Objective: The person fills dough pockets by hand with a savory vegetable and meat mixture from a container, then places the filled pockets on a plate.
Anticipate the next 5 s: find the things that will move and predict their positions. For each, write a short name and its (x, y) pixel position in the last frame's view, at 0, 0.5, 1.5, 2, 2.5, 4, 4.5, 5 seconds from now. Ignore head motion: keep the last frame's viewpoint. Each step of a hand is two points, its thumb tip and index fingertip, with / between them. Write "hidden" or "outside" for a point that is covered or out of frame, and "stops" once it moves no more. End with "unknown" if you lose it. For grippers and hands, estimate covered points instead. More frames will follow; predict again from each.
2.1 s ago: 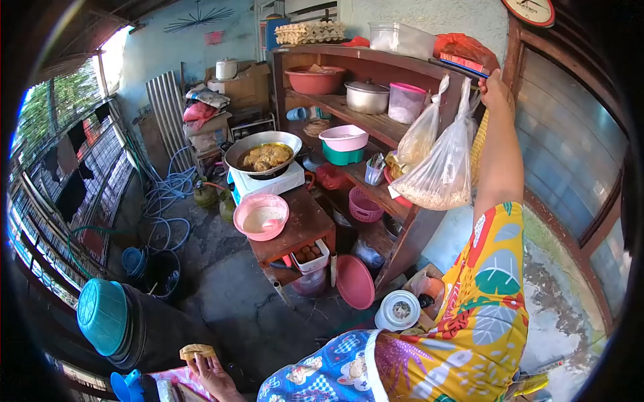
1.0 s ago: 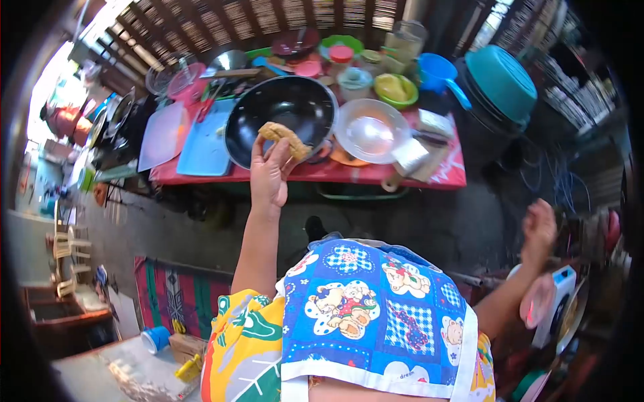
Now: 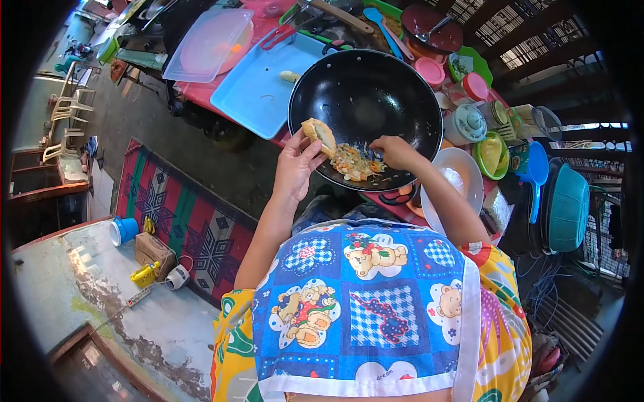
golden fried dough pocket: (320, 136) (326, 133) (340, 136) (356, 140) (356, 138) (349, 130) stops
left hand: (318, 142)/(315, 125) (324, 138)/(320, 123) (338, 140)/(335, 125) (356, 145)/(356, 132) (359, 145)/(355, 132) (347, 137)/(347, 125) (347, 136)/(349, 123) (350, 135)/(352, 123)
right hand: (383, 155)/(373, 150) (368, 174)/(366, 162) (374, 168)/(372, 165) (371, 147)/(370, 142) (366, 146)/(366, 137) (363, 136)/(364, 129) (355, 136)/(356, 136) (359, 133)/(359, 130)

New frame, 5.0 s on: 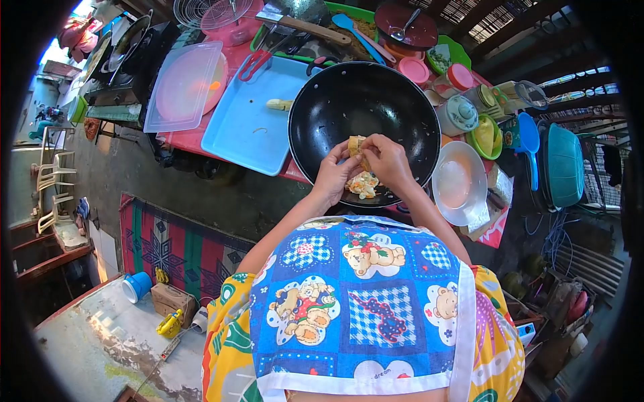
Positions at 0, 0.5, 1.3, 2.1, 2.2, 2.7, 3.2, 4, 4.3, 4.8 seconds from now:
golden fried dough pocket: (357, 149) (356, 147) (360, 150) (370, 151) (383, 154) (469, 187) (500, 177) stops
translucent white plastic plate: (460, 181) (460, 181) (460, 181) (460, 181) (460, 181) (460, 181) (443, 182) (479, 175) (489, 177) (489, 177)
left hand: (358, 155)/(356, 141) (357, 155)/(354, 141) (358, 157)/(357, 143) (367, 154)/(363, 143) (379, 157)/(374, 146) (445, 160)/(445, 148) (447, 154)/(446, 145) (456, 165)/(456, 158) (450, 152)/(450, 145) (411, 157)/(410, 148)
right hand: (367, 151)/(367, 149) (365, 152)/(368, 148) (365, 154)/(365, 148) (370, 164)/(377, 139) (378, 167)/(389, 143) (472, 195)/(475, 179) (475, 171)/(473, 171) (516, 179)/(520, 173) (469, 162)/(468, 159) (460, 151)/(458, 140)

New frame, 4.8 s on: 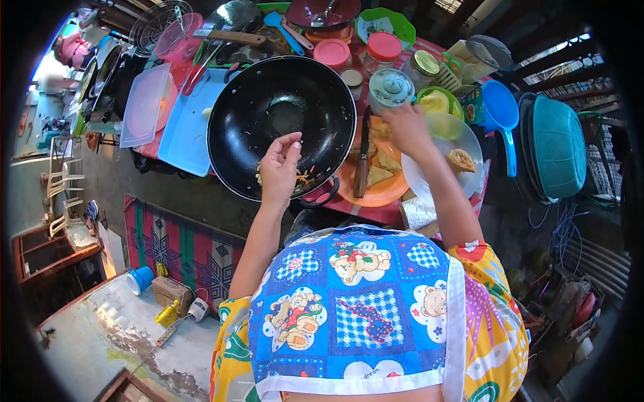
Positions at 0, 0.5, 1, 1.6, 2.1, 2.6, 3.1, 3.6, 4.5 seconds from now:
golden fried dough pocket: (380, 131) (295, 141) (259, 144) (248, 141) (243, 143) (253, 146) stops
left hand: (298, 145)/(300, 136) (289, 146)/(289, 131) (253, 149)/(256, 132) (241, 142)/(246, 128) (237, 144)/(242, 132) (248, 147)/(252, 136) (251, 147)/(255, 134) (256, 149)/(259, 136) (257, 149)/(259, 136)
right hand: (390, 131)/(387, 119) (306, 137)/(301, 139) (263, 148)/(268, 141) (285, 162)/(279, 159) (280, 174)/(281, 161) (283, 174)/(280, 162) (284, 175)/(286, 161) (260, 157)/(264, 153) (259, 152)/(258, 131)

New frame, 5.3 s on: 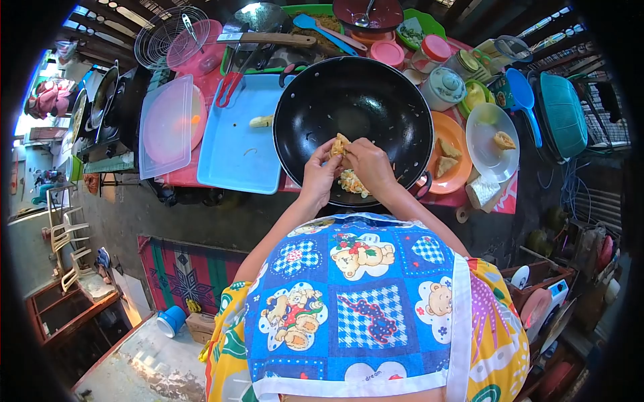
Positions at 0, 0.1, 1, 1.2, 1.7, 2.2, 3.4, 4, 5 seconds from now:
right hand: (349, 157)/(348, 150) (347, 160)/(346, 155) (349, 153)/(352, 148) (358, 162)/(363, 150) (352, 162)/(351, 157) (357, 164)/(360, 143) (355, 157)/(354, 149) (352, 149)/(354, 145) (356, 154)/(357, 154)

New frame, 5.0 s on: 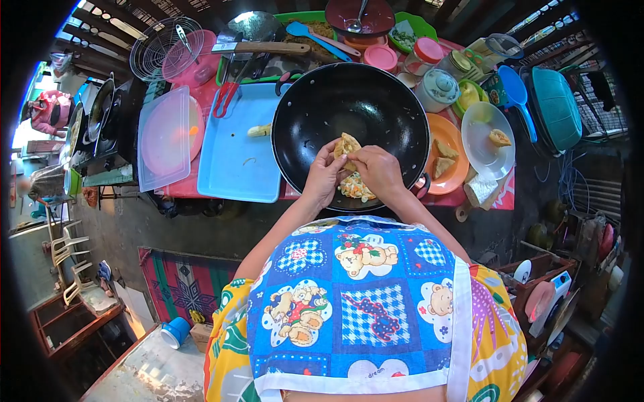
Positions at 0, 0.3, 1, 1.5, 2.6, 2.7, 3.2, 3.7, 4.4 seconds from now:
golden fried dough pocket: (346, 149) (348, 152) (402, 156) (490, 155) stops
golden fried dough pocket: (446, 150) (446, 150) (446, 150) (446, 150) (446, 141) (447, 141) (396, 151) (382, 156) (331, 150)
left hand: (345, 155)/(342, 141) (344, 157)/(343, 143) (353, 168)/(354, 164) (357, 181)/(349, 170) (403, 163)/(402, 156) (419, 158)/(417, 153) (400, 155)/(388, 139) (385, 159)/(374, 143) (328, 153)/(322, 139)
right hand: (356, 160)/(356, 159) (357, 153)/(358, 144) (409, 156)/(402, 153) (499, 156)/(498, 148) (458, 143)/(457, 138) (453, 151)/(455, 141) (409, 161)/(407, 142) (389, 162)/(382, 144) (362, 164)/(352, 160)

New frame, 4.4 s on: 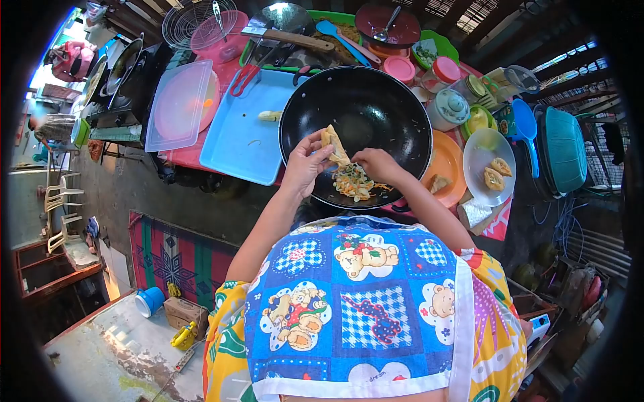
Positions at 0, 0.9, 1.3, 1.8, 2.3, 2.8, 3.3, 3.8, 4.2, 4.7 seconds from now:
left hand: (331, 147)/(328, 134) (325, 149)/(322, 138) (325, 151)/(323, 139) (327, 150)/(325, 139) (341, 156)/(339, 145) (340, 156)/(335, 144) (340, 155)/(336, 143) (337, 152)/(336, 140) (334, 150)/(335, 137) (338, 148)/(337, 133)
right hand: (362, 166)/(353, 160) (365, 187)/(361, 178) (370, 186)/(363, 179) (369, 184)/(364, 177) (349, 158)/(350, 148) (345, 156)/(344, 145) (349, 162)/(352, 139) (346, 157)/(343, 151) (353, 152)/(351, 145) (346, 155)/(346, 145)

